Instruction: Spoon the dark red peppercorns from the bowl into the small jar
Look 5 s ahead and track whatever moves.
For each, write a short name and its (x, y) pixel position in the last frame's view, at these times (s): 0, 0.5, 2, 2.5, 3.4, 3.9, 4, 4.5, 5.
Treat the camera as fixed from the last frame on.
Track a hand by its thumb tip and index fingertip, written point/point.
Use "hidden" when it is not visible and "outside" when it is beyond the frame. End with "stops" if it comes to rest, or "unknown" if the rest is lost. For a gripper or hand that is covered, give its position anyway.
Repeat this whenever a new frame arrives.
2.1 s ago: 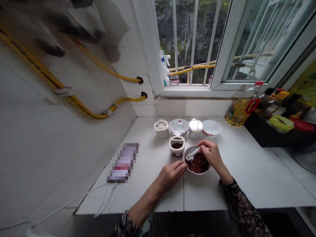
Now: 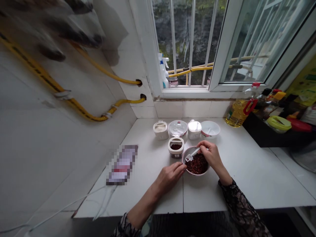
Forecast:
small white plastic spoon: (194, 153) (185, 142) (194, 154) (194, 153) (196, 148) (192, 156) stops
right hand: (201, 146)/(197, 148) (193, 144)/(187, 143) (202, 146)/(197, 149) (202, 146)/(198, 148) (205, 143)/(199, 144) (197, 149)/(194, 152) stops

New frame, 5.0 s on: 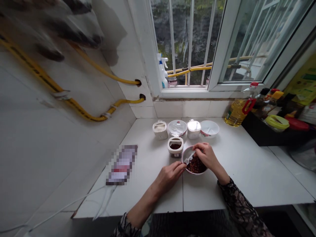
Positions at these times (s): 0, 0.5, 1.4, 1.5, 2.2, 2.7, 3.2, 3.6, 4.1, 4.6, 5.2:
small white plastic spoon: (191, 157) (193, 155) (187, 139) (184, 141) (191, 155) (193, 153) (193, 154) (193, 154) (193, 154) (182, 144) (191, 154)
right hand: (197, 149)/(193, 152) (199, 147)/(195, 150) (198, 138)/(194, 138) (193, 142)/(188, 141) (196, 149)/(192, 152) (200, 147)/(195, 150) (199, 147)/(195, 150) (199, 147)/(195, 150) (200, 147)/(196, 149) (191, 145)/(184, 145) (195, 149)/(192, 152)

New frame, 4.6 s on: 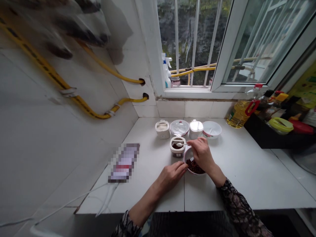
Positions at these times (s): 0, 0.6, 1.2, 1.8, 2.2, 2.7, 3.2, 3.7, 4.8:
small white plastic spoon: (184, 144) (193, 155) (195, 154) (194, 154) (194, 154) (192, 143) (195, 145) (194, 155) (196, 153)
right hand: (193, 145)/(186, 145) (197, 149)/(194, 152) (201, 147)/(197, 150) (201, 149)/(197, 151) (202, 148)/(197, 150) (202, 140)/(197, 140) (203, 143)/(197, 143) (199, 148)/(195, 151) (203, 146)/(200, 147)

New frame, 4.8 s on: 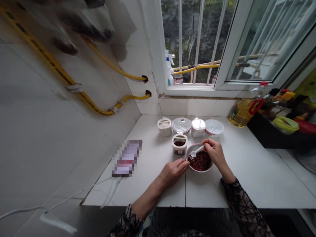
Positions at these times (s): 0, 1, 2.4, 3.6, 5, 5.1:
small white plastic spoon: (197, 151) (198, 144) (196, 151) (197, 150) (191, 139) (187, 141)
right hand: (205, 144)/(202, 145) (206, 141)/(201, 141) (203, 144)/(201, 145) (202, 145)/(199, 149) (199, 139)/(195, 138) (196, 143)/(189, 142)

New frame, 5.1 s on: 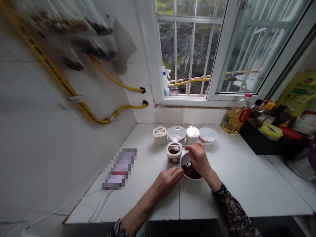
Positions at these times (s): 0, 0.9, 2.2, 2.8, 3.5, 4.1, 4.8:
small white plastic spoon: (182, 148) (190, 160) (181, 149) (189, 160) (191, 160) (190, 155) (195, 155)
right hand: (190, 150)/(184, 150) (197, 154)/(193, 156) (193, 151)/(186, 150) (195, 156)/(191, 158) (198, 153)/(194, 156) (198, 148)/(195, 150) (201, 151)/(197, 153)

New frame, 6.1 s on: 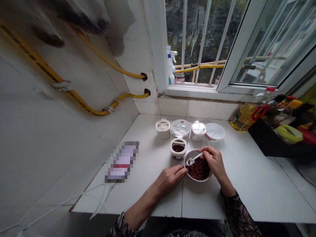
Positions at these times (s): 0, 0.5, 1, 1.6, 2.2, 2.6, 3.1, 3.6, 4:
small white plastic spoon: (195, 158) (186, 144) (199, 154) (196, 158) (197, 160) (196, 155) (187, 146) (195, 159) (196, 160)
right hand: (204, 151)/(201, 153) (198, 148)/(191, 146) (207, 150)/(202, 152) (205, 152)/(200, 154) (205, 152)/(200, 154) (205, 148)/(202, 149) (199, 151)/(191, 148) (201, 155)/(197, 158) (205, 154)/(199, 155)

